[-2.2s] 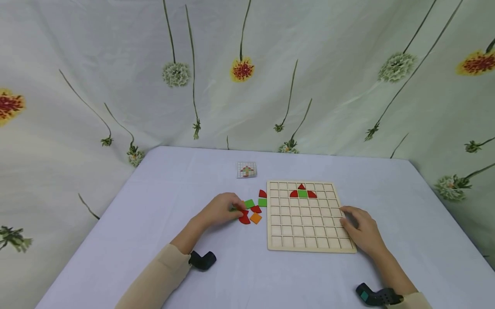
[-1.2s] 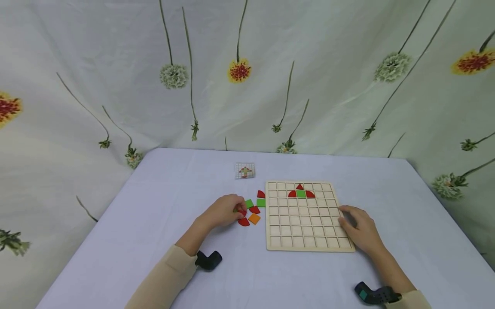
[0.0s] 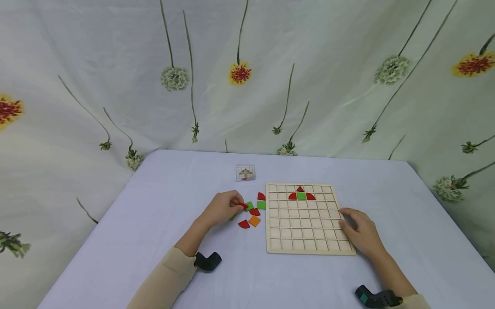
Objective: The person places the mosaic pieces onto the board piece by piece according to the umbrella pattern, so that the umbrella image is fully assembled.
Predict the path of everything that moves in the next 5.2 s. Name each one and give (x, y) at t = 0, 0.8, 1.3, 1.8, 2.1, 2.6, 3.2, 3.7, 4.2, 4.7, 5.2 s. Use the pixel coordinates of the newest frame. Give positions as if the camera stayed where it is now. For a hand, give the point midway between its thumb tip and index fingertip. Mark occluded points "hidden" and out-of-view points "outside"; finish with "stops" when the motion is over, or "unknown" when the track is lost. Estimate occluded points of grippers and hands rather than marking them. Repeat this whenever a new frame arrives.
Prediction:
red quarter-circle mosaic piece: (244, 206) (271, 201) (281, 203) stops
left hand: (235, 206) (260, 201) (269, 202) (272, 200) (273, 202) (274, 202) (273, 201) (263, 195) (245, 195) (231, 197) (221, 216)

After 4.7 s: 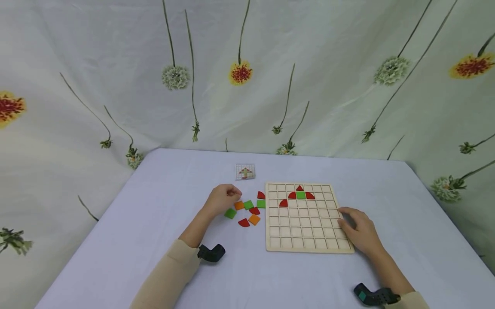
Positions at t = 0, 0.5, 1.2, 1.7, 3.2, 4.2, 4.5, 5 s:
green square mosaic piece: (230, 214) (231, 215) (231, 219) (231, 219) (250, 202) (280, 203) (286, 203) (293, 202)
left hand: (231, 196) (221, 214) (220, 219) (220, 220) (238, 201) (268, 199) (274, 199) (281, 198)

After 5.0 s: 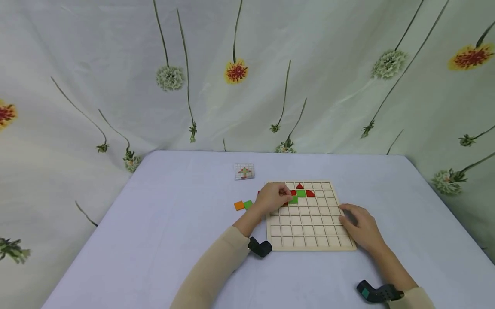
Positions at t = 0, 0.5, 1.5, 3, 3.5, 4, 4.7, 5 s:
left hand: (281, 197) (281, 199) (279, 199) (242, 196) (232, 205) (231, 206) (229, 203) (230, 199)

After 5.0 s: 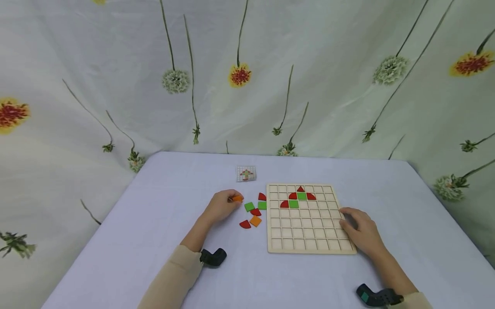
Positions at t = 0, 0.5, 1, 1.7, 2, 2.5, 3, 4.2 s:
orange square mosaic piece: (238, 198) (254, 195) (279, 200) (297, 203) (302, 204) stops
left hand: (232, 200) (246, 196) (268, 198) (286, 200) (291, 200) (294, 201) (293, 202) (273, 201)

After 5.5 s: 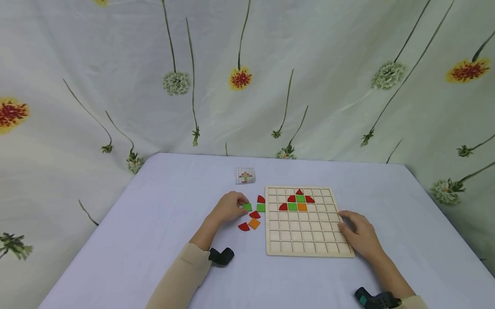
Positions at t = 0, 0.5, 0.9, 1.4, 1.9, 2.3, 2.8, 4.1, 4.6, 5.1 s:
green square mosaic piece: (247, 207) (249, 208) (253, 200) (272, 198) (286, 199) (299, 202) (308, 205) (313, 208) stops
left hand: (239, 207) (239, 205) (244, 196) (263, 194) (277, 195) (288, 198) (298, 201) (302, 203) (298, 200) (287, 202)

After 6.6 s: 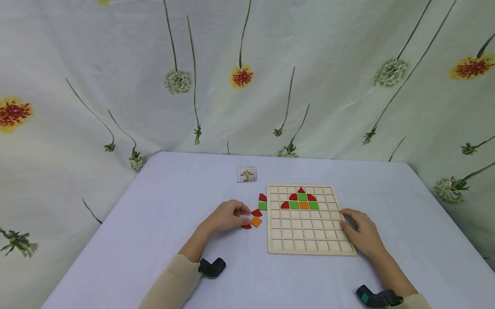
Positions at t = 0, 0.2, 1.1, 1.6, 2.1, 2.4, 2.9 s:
red quarter-circle mosaic piece: (247, 227) (247, 224) (243, 215) (243, 209) (259, 203) (271, 204) (289, 200)
left hand: (241, 218) (240, 222) (237, 217) (239, 211) (254, 206) (267, 206) (284, 201)

